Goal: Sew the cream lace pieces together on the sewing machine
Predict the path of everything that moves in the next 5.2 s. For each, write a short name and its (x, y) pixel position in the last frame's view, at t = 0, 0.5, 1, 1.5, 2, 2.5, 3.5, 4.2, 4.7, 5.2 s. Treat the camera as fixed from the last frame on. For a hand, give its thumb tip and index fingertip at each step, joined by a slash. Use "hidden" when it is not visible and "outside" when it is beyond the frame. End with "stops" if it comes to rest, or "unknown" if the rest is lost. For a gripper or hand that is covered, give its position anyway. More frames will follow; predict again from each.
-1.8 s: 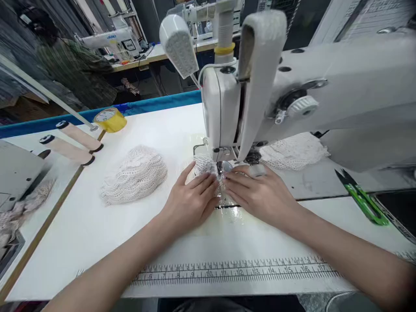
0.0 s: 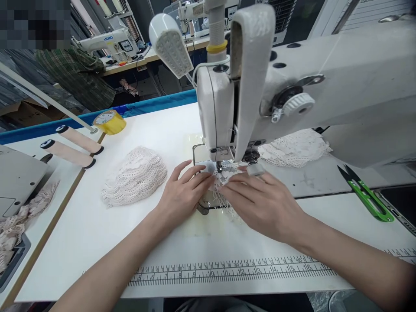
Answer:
cream lace piece: (221, 183) (224, 183) (225, 183) (226, 173) (226, 174) (225, 170) (227, 167) (224, 167) (226, 178) (228, 233)
left hand: (203, 183)/(218, 177) (210, 189)/(224, 184) (210, 190)/(224, 185) (212, 189)/(222, 185) (212, 192)/(225, 189) (213, 187)/(223, 182) (205, 182)/(216, 175) (206, 181)/(215, 167) (218, 195)/(223, 179) (204, 271)/(201, 275)
right hand: (231, 191)/(221, 191) (231, 183)/(230, 178) (231, 181)/(227, 178) (234, 186)/(225, 186) (239, 187)/(230, 192) (239, 182)/(231, 187) (237, 182)/(223, 179) (235, 178)/(224, 172) (233, 190)/(225, 194) (219, 212)/(213, 215)

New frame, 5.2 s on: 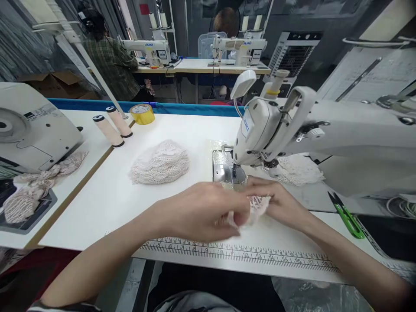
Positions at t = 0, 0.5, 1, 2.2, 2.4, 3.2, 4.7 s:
cream lace piece: (252, 211) (192, 221) (161, 152) hidden hidden hidden hidden
cream lace piece: hidden hidden hidden (283, 165) (250, 191) (244, 208) (242, 211)
left hand: (238, 228)/(237, 229) (185, 222)/(178, 220) (151, 137)/(151, 146) (236, 195)/(244, 194) (230, 188)/(224, 189) (235, 188)/(232, 191) (233, 193)/(240, 194)
right hand: (241, 199)/(234, 202) (218, 211)/(202, 215) (175, 137)/(166, 135) (282, 179)/(281, 183) (240, 210)/(240, 214) (244, 190)/(241, 189) (256, 199)/(253, 210)

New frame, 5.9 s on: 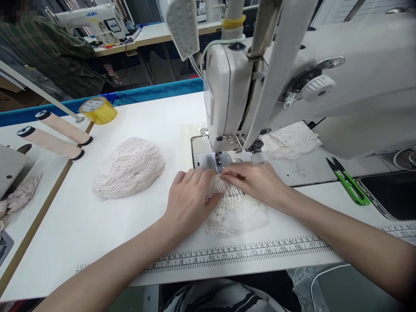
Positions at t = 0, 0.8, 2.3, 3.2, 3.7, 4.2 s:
cream lace piece: (234, 206) (230, 193) (232, 189) (224, 175) (227, 166) (227, 177)
left hand: (218, 188)/(216, 173) (226, 190)/(225, 175) (225, 185)/(226, 169) (215, 187)/(211, 193) (221, 174)/(204, 184) (220, 195)/(227, 188)
right hand: (224, 174)/(222, 177) (230, 174)/(227, 166) (232, 170)/(229, 164) (237, 184)/(234, 181) (239, 165)/(228, 163) (239, 183)/(231, 185)

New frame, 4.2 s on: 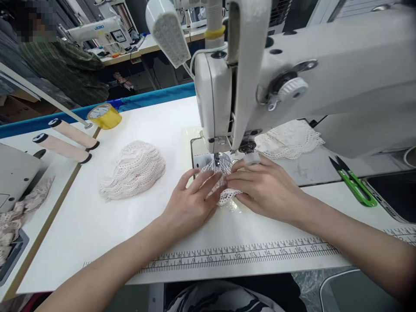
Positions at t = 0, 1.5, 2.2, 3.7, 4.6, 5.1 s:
cream lace piece: (224, 179) (220, 166) (218, 165) (208, 153) (208, 158) (222, 188)
left hand: (217, 196)/(225, 189) (213, 168)/(215, 179) (217, 191)/(224, 178) (218, 183)/(219, 168) (211, 177)/(210, 171) (219, 188)/(222, 175)
right hand: (236, 184)/(228, 187) (226, 166)/(224, 169) (231, 174)/(221, 176) (225, 174)/(222, 163) (236, 170)/(224, 167) (232, 173)/(229, 174)

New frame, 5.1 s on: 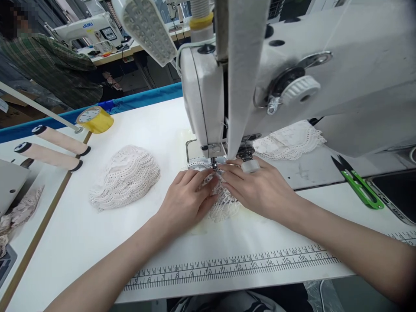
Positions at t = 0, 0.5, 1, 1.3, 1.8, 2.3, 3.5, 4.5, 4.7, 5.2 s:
cream lace piece: (220, 194) (221, 188) (220, 183) (218, 181) (216, 176) (215, 171) (213, 169) (211, 164) (210, 163) (203, 155)
left hand: (217, 194)/(219, 180) (227, 201)/(222, 178) (228, 199)/(220, 177) (225, 217)/(219, 191) (224, 207)/(221, 184) (213, 193)/(219, 182) (221, 196)/(218, 177) (219, 199)/(217, 179) (218, 199)/(215, 179) (217, 187)/(214, 169)
right hand: (229, 178)/(226, 178) (233, 175)/(223, 172) (231, 174)/(223, 169) (231, 184)/(224, 187) (229, 186)/(225, 190) (229, 185)/(224, 189) (223, 181)/(221, 175) (223, 184)/(222, 179) (223, 184)/(223, 180) (223, 177)/(220, 167)

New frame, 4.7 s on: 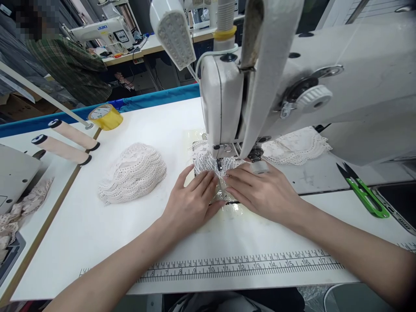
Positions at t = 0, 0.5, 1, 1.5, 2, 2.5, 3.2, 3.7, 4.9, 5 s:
cream lace piece: (216, 164) (210, 156) (207, 151) (218, 215) (228, 223) (229, 224) (230, 227) (236, 228) (236, 211) (236, 209)
left hand: (223, 199)/(221, 180) (222, 188)/(220, 169) (213, 180)/(208, 162) (207, 187)/(205, 182) (209, 188)/(210, 194) (210, 192)/(215, 199) (211, 196)/(217, 204) (215, 199)/(225, 196) (219, 192)/(224, 186) (218, 195)/(225, 185)
right hand: (228, 184)/(228, 180) (229, 177)/(226, 168) (239, 173)/(230, 171) (235, 204)/(229, 219) (228, 192)/(222, 178) (231, 196)/(227, 195) (235, 196)/(223, 195) (243, 215)/(229, 219) (227, 185)/(228, 175) (226, 183)/(229, 173)

